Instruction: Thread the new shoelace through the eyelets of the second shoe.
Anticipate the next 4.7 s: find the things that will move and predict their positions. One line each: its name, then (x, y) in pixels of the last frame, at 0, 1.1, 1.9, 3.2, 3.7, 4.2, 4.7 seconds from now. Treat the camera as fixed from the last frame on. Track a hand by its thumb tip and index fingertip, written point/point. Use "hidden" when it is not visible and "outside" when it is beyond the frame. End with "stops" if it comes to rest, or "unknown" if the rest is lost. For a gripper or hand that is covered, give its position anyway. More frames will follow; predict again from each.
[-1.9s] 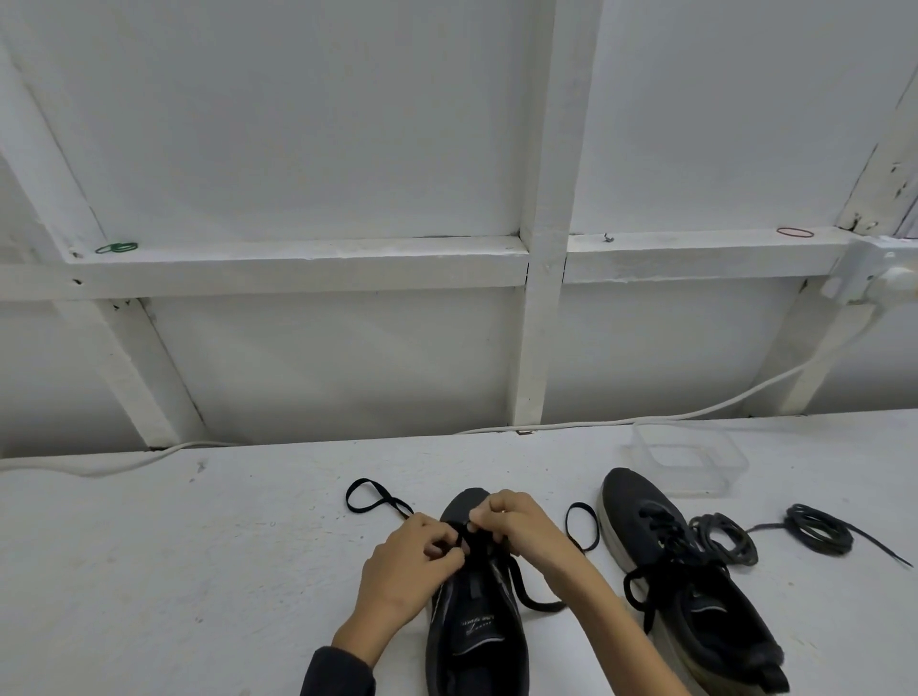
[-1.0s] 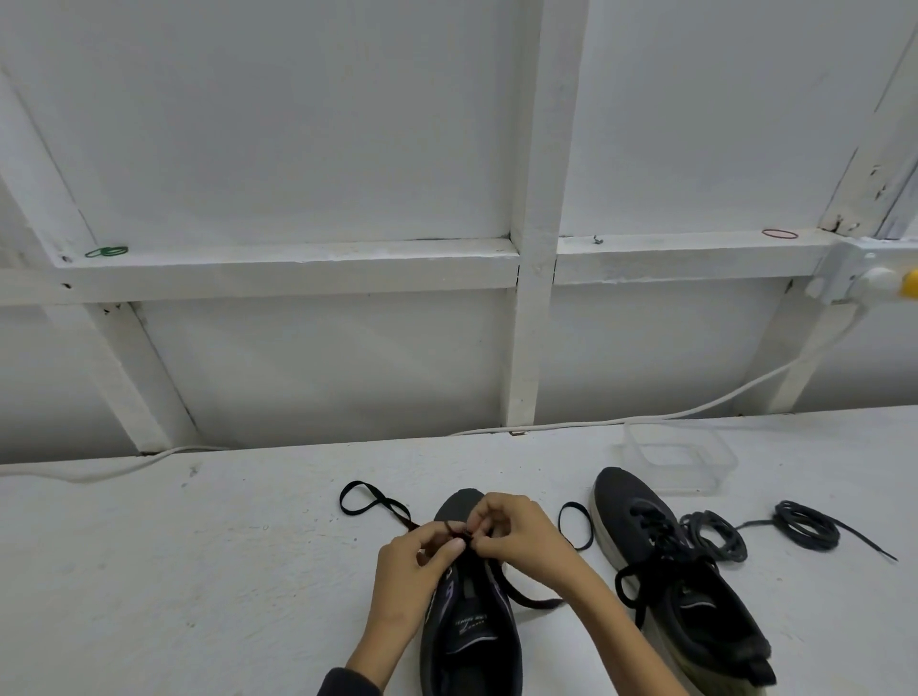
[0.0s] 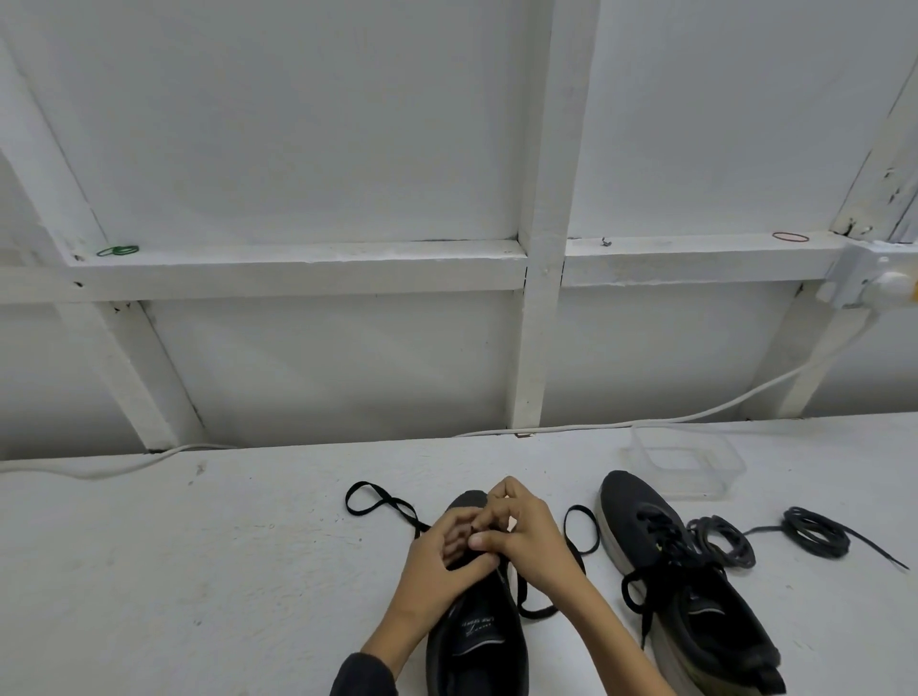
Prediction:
black flat shoelace: (473, 540) (475, 523) (467, 508) (469, 498) (474, 448) (474, 467) (475, 485)
left hand: (495, 558)/(489, 520) (478, 533)/(495, 540) (495, 544)/(494, 531) (492, 536)/(496, 526) (496, 542)/(494, 532) (489, 533)/(496, 531) (500, 545)/(498, 525)
right hand: (470, 542)/(473, 537) (478, 440)/(480, 418) (464, 477)/(467, 491) (460, 505)/(499, 515) (464, 389)/(470, 404) (475, 438)/(505, 466) (465, 490)/(484, 505)

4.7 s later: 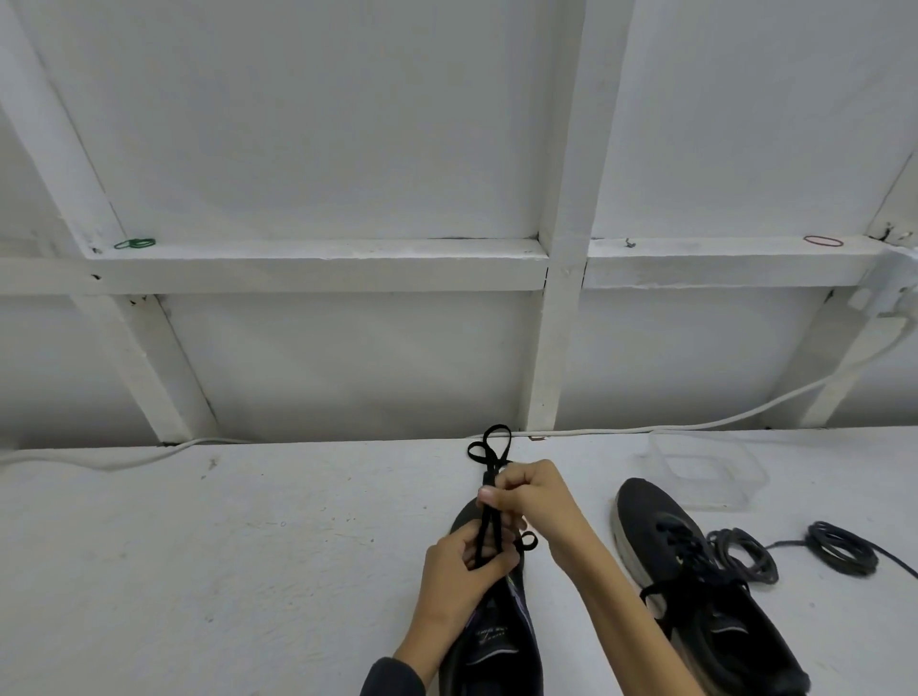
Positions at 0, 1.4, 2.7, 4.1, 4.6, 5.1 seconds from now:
black flat shoelace: (491, 491) (489, 447) (481, 568) (482, 563) (482, 566) (490, 565)
left hand: (515, 554)/(513, 533) (524, 573)/(502, 525) (387, 546)/(384, 501) (422, 511)/(428, 481) (399, 507)/(415, 481) (425, 510)/(442, 517)
right hand: (480, 496)/(500, 512) (483, 381)/(482, 393) (553, 524)/(532, 494) (526, 490)/(519, 468) (522, 503)/(508, 486) (513, 597)/(521, 600)

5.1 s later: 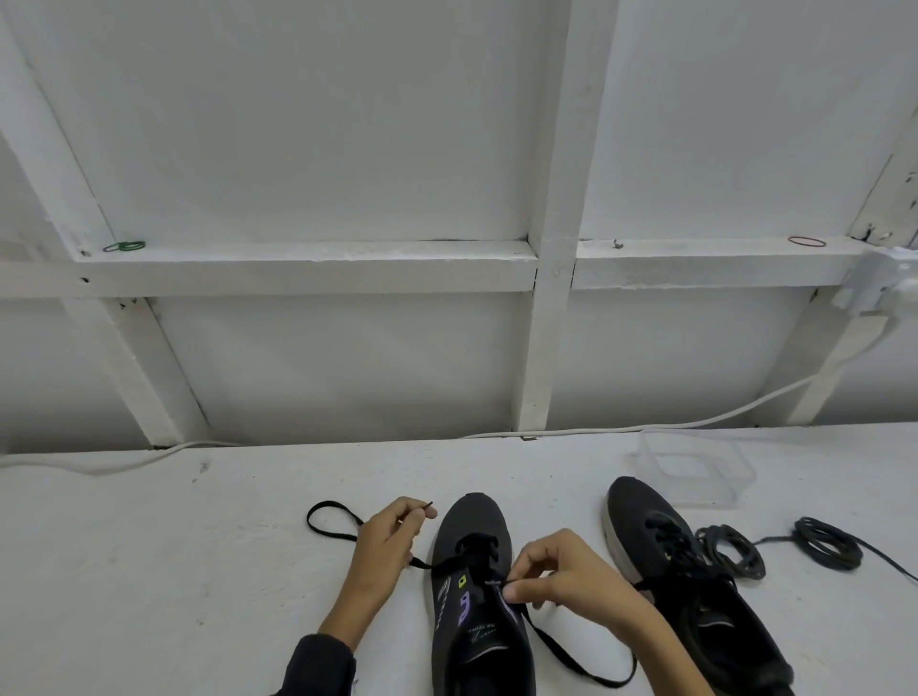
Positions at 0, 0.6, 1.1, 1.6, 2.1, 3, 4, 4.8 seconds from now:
black flat shoelace: (480, 564) (497, 563) (494, 563) (490, 561) (462, 548) (463, 567) (468, 565) (467, 559)
black sneaker with purple markings: (480, 608) (482, 610) (482, 610) (481, 626) (479, 636) stops
left hand: (416, 510)/(434, 517) (486, 577)/(493, 574) (490, 577)/(495, 573) (492, 575)/(489, 579) (457, 544)/(457, 546) (449, 576)/(455, 581) (457, 569)/(455, 575) (453, 572)/(465, 555)
right hand: (503, 595)/(511, 598) (512, 574)/(512, 585) (504, 569)/(503, 577) (493, 564)/(505, 558) (464, 557)/(474, 557) (468, 579)/(463, 570) (470, 584)/(463, 572) (477, 565)/(474, 568)

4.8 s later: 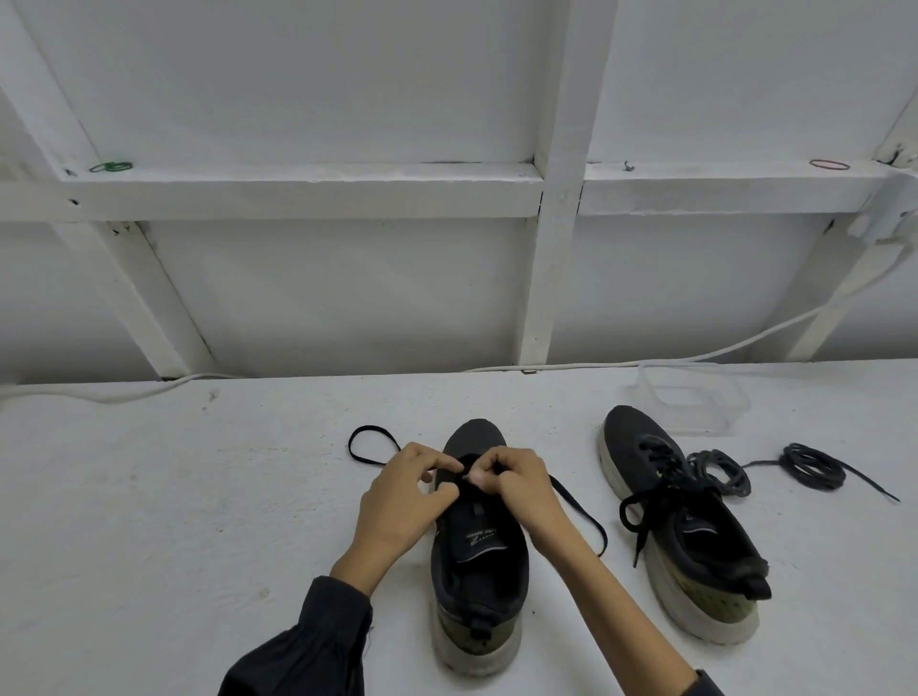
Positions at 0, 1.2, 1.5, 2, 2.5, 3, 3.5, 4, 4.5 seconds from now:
black flat shoelace: (468, 474) (484, 463) (481, 456) (476, 374) (474, 446) (482, 353) (467, 403) (472, 430) (474, 402)
left hand: (454, 485)/(466, 470) (491, 475)/(487, 430) (503, 474)/(504, 455) (496, 464)/(501, 462) (492, 456)/(501, 453) (504, 479)/(500, 465) (493, 453)/(502, 461) (510, 479)/(500, 463) (511, 485)/(492, 438)
right hand: (478, 480)/(475, 481) (475, 453)/(470, 445) (480, 429)/(476, 430) (482, 251)/(477, 239) (460, 442)/(484, 459) (473, 270)/(475, 277) (470, 398)/(505, 424) (462, 420)/(482, 433) (459, 368)/(478, 381)

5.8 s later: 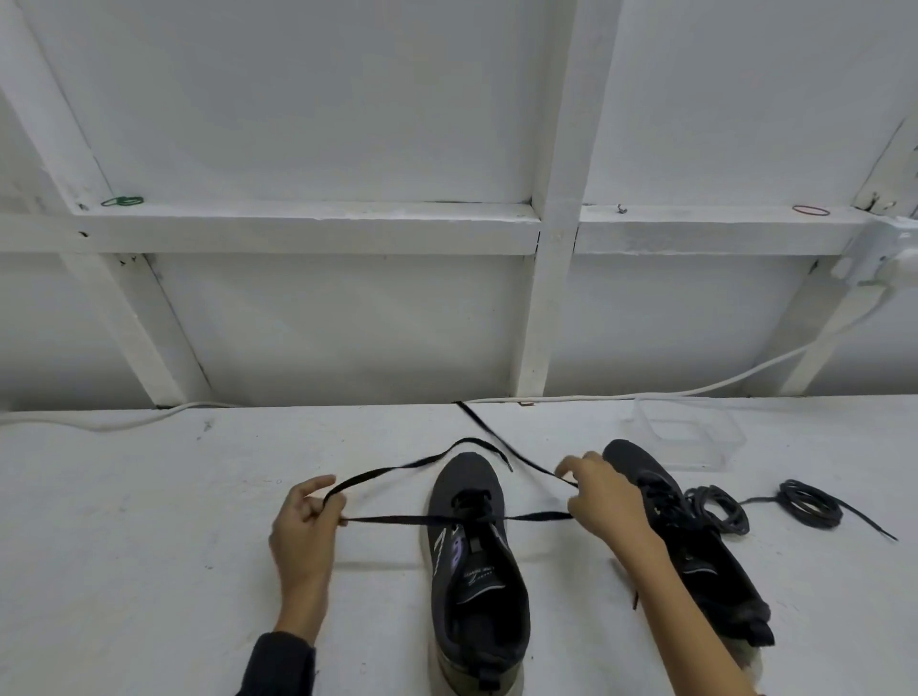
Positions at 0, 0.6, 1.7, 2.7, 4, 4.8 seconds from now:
black flat shoelace: (466, 519) (470, 522) (473, 521) (499, 532) (479, 515) (460, 531)
left hand: (341, 495)/(337, 477) (407, 474)/(424, 437) (406, 465)/(416, 461) (498, 539)/(503, 537) (456, 502)/(462, 500) (447, 540)/(454, 539)
right hand: (586, 496)/(558, 468) (545, 463)/(532, 452) (524, 466)/(513, 465) (513, 535)/(512, 540) (469, 508)/(472, 514) (460, 547)/(456, 535)

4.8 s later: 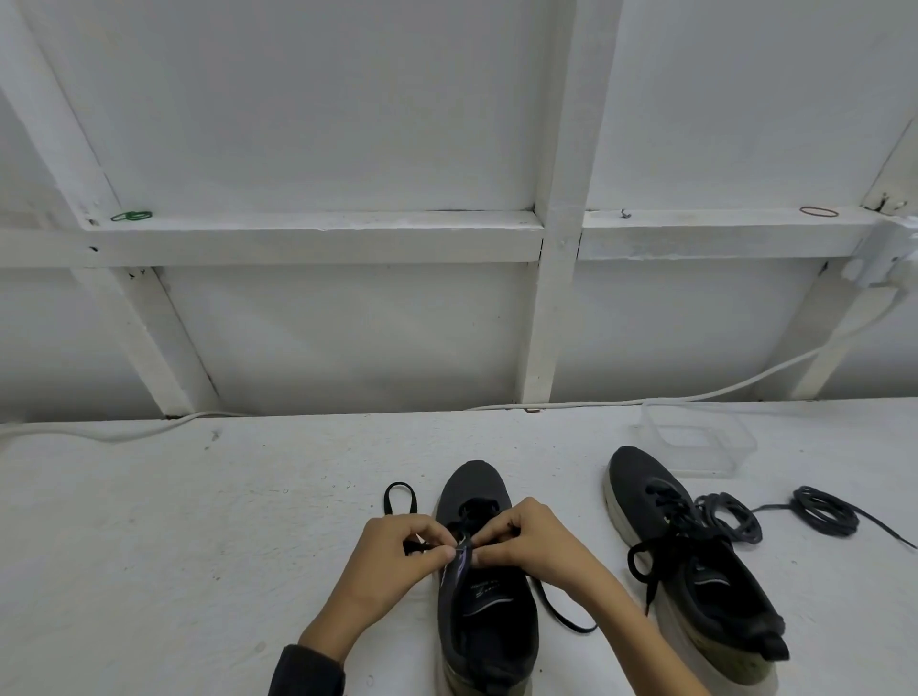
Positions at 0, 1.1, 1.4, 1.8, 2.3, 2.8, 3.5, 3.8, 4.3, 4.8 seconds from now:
black flat shoelace: (466, 541) (481, 533) (480, 528) (479, 525) (480, 518) (488, 518) (484, 425) (485, 422) (486, 499) (501, 414)
left hand: (453, 551)/(460, 550) (456, 542)/(477, 530) (478, 533)/(473, 548) (467, 519)/(476, 526) (483, 516)/(492, 513) (508, 520)/(501, 496) (514, 533)/(510, 521) stops
right hand: (466, 557)/(462, 546) (486, 521)/(499, 528) (475, 513)/(476, 516) (492, 561)/(473, 499) (475, 509)/(472, 505) (473, 510)/(473, 501) (482, 304)/(484, 301) (488, 308)/(491, 286) (470, 488)/(505, 506) (492, 324)/(489, 338)

